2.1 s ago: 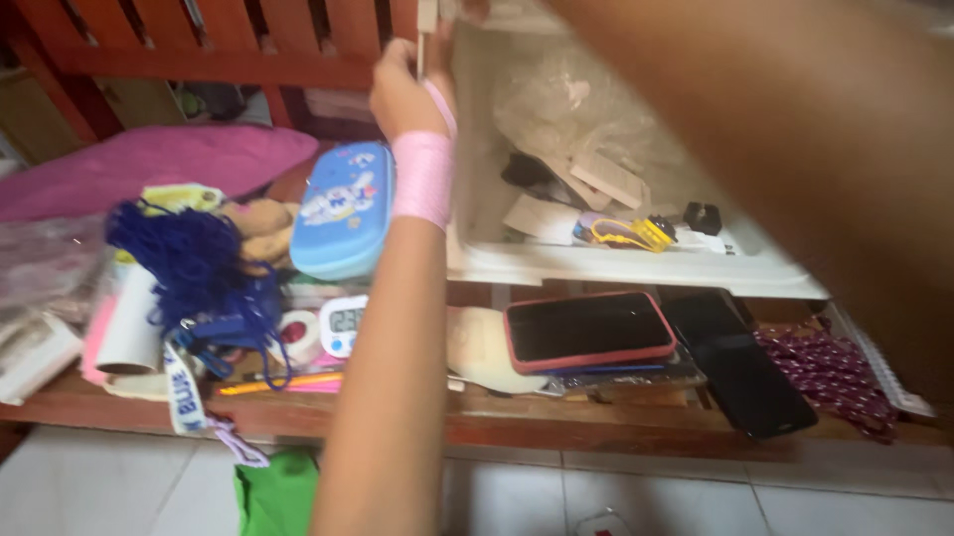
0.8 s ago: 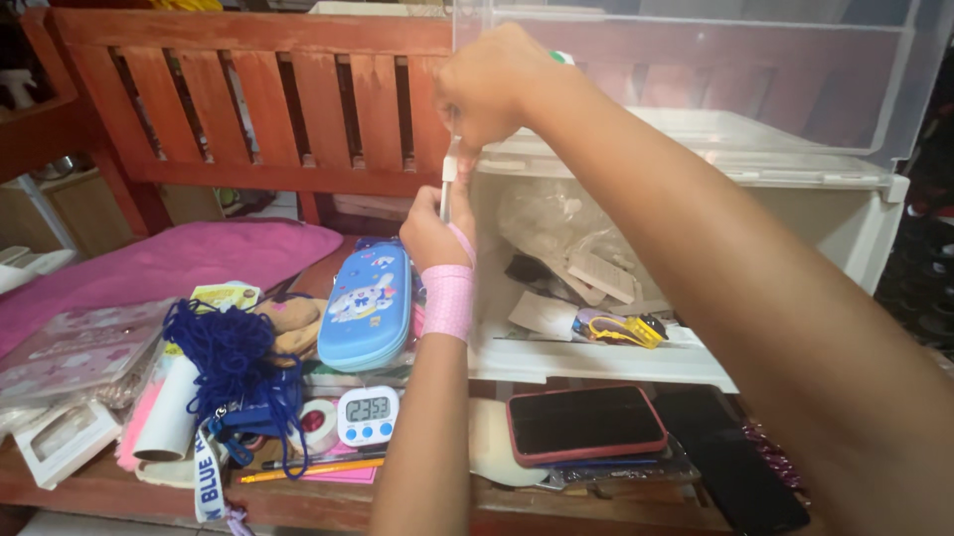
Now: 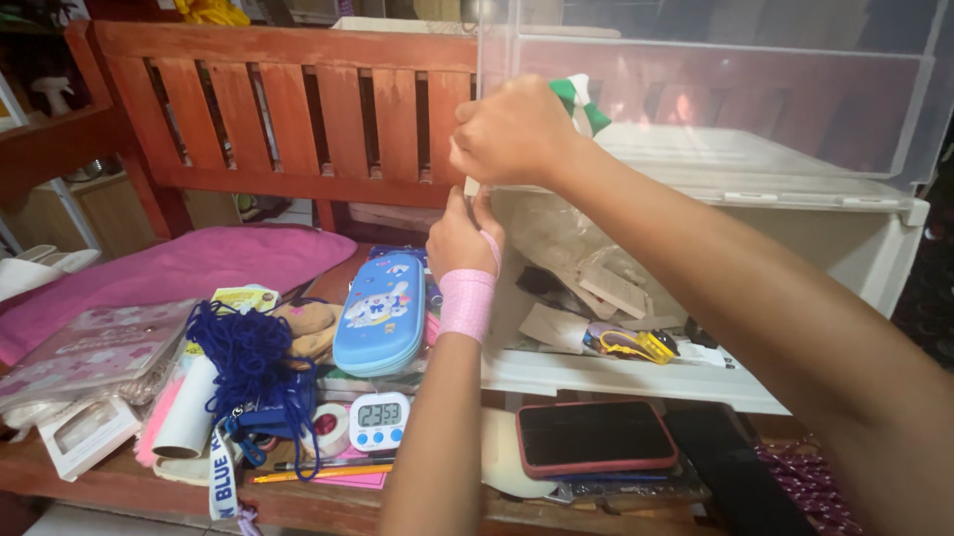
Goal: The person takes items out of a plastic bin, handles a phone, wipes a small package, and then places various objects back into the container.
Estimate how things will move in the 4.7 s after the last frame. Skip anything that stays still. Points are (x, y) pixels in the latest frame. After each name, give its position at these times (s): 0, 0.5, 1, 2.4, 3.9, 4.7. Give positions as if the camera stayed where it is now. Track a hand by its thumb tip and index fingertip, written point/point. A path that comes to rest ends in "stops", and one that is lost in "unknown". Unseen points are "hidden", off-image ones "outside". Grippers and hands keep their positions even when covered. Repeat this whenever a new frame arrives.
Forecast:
clear plastic bin lid: (708, 86) (723, 79) (738, 111) (685, 318) (665, 314) (657, 304)
green and white striped cloth: (578, 104) (580, 109) (572, 230) (650, 269) (693, 262) (677, 253)
left hand: (483, 187)/(465, 192) (479, 186)/(463, 198) (476, 195)/(459, 211) (479, 253)/(462, 275) (502, 275)/(462, 242) (573, 227)/(565, 184)
right hand: (468, 146)/(490, 150) (444, 142)/(476, 141) (532, 198)/(509, 162) (600, 194)/(611, 164) (617, 194)/(616, 182) (600, 197)/(619, 179)

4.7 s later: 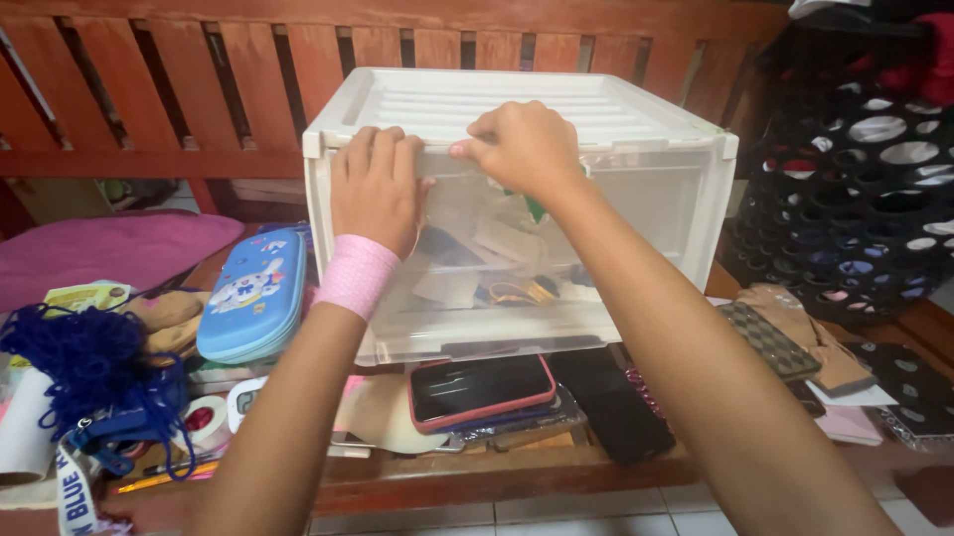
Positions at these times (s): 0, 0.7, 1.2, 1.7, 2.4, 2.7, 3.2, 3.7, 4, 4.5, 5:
clear plastic bin lid: (519, 253) (514, 254) (517, 252) (531, 255) (514, 254) (506, 255) (495, 259) (487, 266) (498, 282) (490, 275) (488, 260)
green and white striped cloth: (534, 203) (569, 174) (570, 176) (570, 176) (656, 236) (687, 264) (688, 390) (654, 412) (670, 414) (730, 267) hidden
left hand: (433, 185)/(415, 141) (459, 180)/(414, 144) (455, 181)/(415, 143) (455, 188)/(412, 152) (428, 192)/(408, 146) (500, 194)/(500, 139) (590, 181)/(596, 139) (589, 178)/(602, 135) (588, 180)/(602, 142) (665, 142)/(628, 128) (699, 136)/(657, 136)
right hand: (453, 152)/(475, 134) (452, 145)/(477, 144) (448, 145)/(475, 143) (451, 132)/(476, 133) (630, 157)/(638, 130) (688, 178)/(727, 166) (685, 305)/(693, 313) (680, 339)/(661, 337) (743, 335)/(690, 326) (705, 177)/(696, 223) (692, 183)/(701, 225)

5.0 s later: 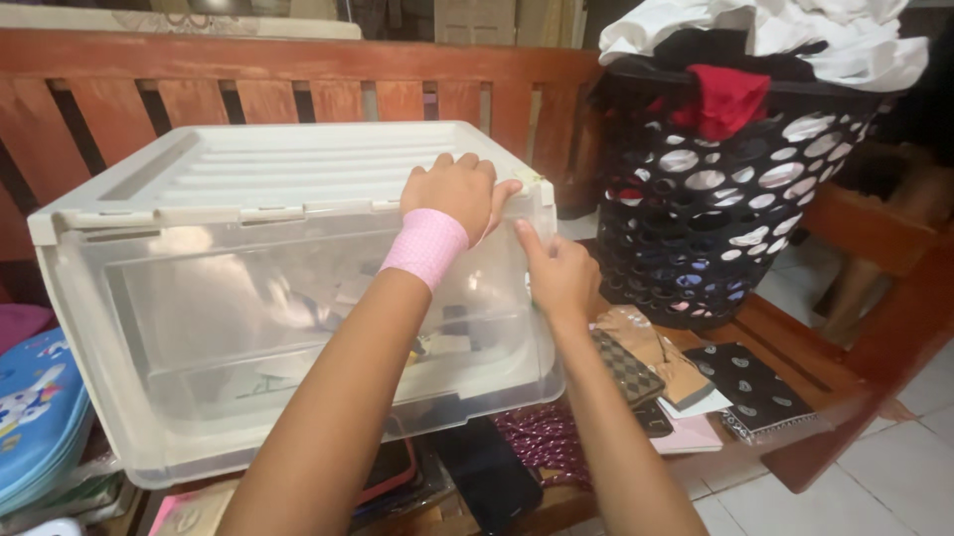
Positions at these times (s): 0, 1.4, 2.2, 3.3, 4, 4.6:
clear plastic bin lid: (320, 331) (323, 347) (319, 332) (339, 343) (357, 319) (366, 334)
green and white striped cloth: hidden (545, 308) (525, 270) (538, 281) (447, 280) (353, 278)
left hand: (514, 183)/(482, 184) (536, 189)/(492, 186) (537, 192)/(494, 193) (505, 218)/(483, 186) (174, 436)/(97, 423) (115, 462)/(146, 447)
right hand: (520, 227)/(539, 264) (528, 244)/(538, 278) (533, 205)/(534, 229) (533, 208)/(532, 233) (415, 271)/(436, 250) (278, 231)/(274, 201)

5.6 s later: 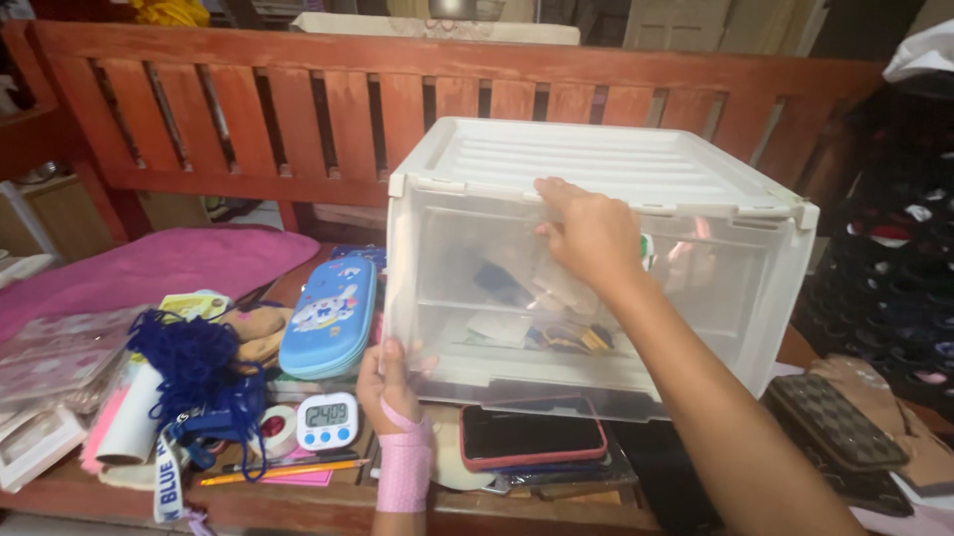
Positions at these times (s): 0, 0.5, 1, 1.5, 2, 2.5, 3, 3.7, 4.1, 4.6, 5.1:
clear plastic bin lid: (589, 305) (581, 300) (587, 317) (586, 318) (580, 321) (573, 330) (642, 273) (604, 226) (601, 179) (613, 182) (540, 164)
green and white striped cloth: (644, 250) (644, 258) (660, 273) (675, 310) (693, 354) (713, 405) outside (807, 263) (694, 326) (584, 309) (583, 298)
left hand: (389, 343)/(405, 348) (403, 348)/(414, 350) (414, 356)/(415, 351) (439, 377)/(433, 383) (430, 382)/(424, 386) (391, 379)/(370, 342) (357, 302)/(334, 228) (481, 292)/(393, 268) (480, 315)/(469, 257) (441, 203)/(462, 207) (400, 198)/(373, 164)
right hand: (542, 228)/(539, 185) (543, 233)/(545, 177) (554, 245)/(565, 188) (660, 257)/(697, 212) (656, 242)/(696, 209) (658, 441)/(657, 330) (809, 308)/(827, 307) (771, 153)/(778, 199) (732, 241)/(704, 245) (609, 215)/(603, 220) (613, 193)/(576, 204)

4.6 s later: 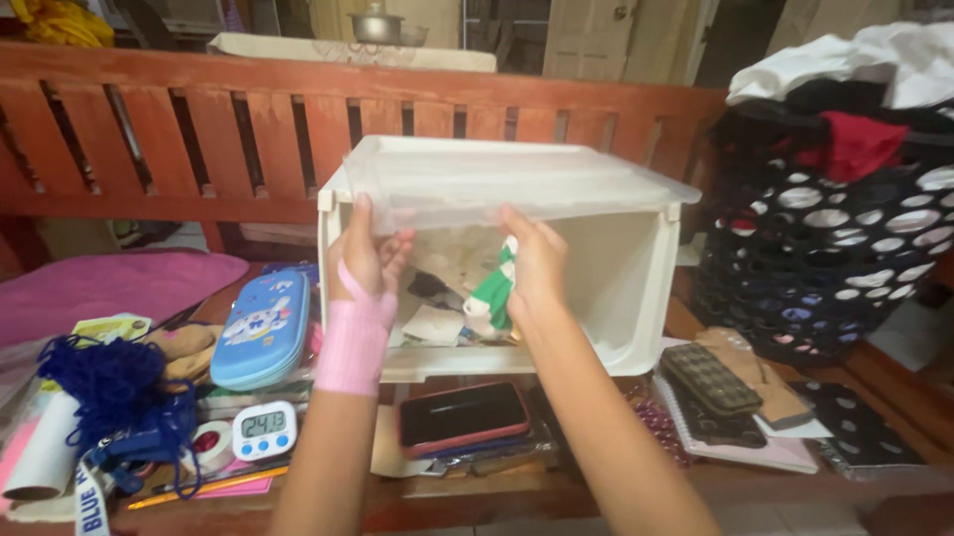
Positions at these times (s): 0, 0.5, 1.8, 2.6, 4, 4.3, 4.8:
clear plastic bin lid: (507, 182) (443, 168) (442, 185) stops
green and white striped cloth: (493, 290) (494, 282) (500, 336) (489, 313) (496, 304) (465, 325) (440, 391)
small stack of paper cards: (434, 325) (434, 325) (434, 325) (439, 303) (454, 299) (441, 303) (405, 415)
left hand: (360, 204)/(381, 208) (322, 201)/(295, 172) (435, 337)/(441, 332) (431, 313)/(425, 302) (451, 315)/(454, 299) (443, 332)/(441, 303) (413, 440)/(410, 399)
right hand: (506, 209)/(503, 215) (510, 192)/(481, 203) (493, 335)/(498, 309) (485, 320)/(481, 303) (484, 303)/(488, 290) (460, 329)/(474, 301) (416, 389)/(416, 371)

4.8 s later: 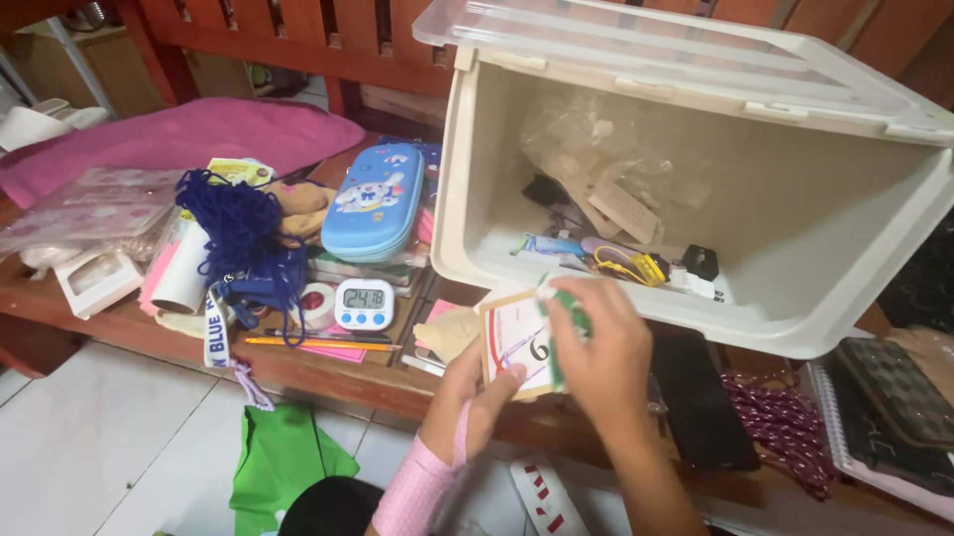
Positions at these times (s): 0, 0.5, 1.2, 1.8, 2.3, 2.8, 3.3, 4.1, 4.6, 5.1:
green and white striped cloth: (566, 328) (548, 402) (558, 448) (526, 431) (519, 424) (486, 423) (532, 388) (509, 383) (519, 387) (686, 300)
small stack of paper cards: (520, 344) (483, 354) (479, 389) (476, 392) (468, 384) (448, 389) (444, 389) (460, 321) (478, 323) (498, 330)
left hand: (519, 370)/(523, 323) (487, 388)/(477, 348) (456, 386)/(465, 376) (478, 411)/(490, 448) (476, 407)/(476, 391) (456, 415)/(459, 401) (445, 410)/(443, 394) (463, 332)/(403, 295) (481, 339)/(433, 293) (509, 283)/(491, 264)
right hand: (538, 318)/(542, 298) (555, 345)/(540, 311) (549, 372)/(528, 376) (494, 385)/(498, 366) (501, 374)/(522, 354) (475, 401)/(451, 379) (540, 354)/(537, 334) (518, 350)/(514, 334) (531, 348)/(526, 333) (736, 255)/(725, 241)

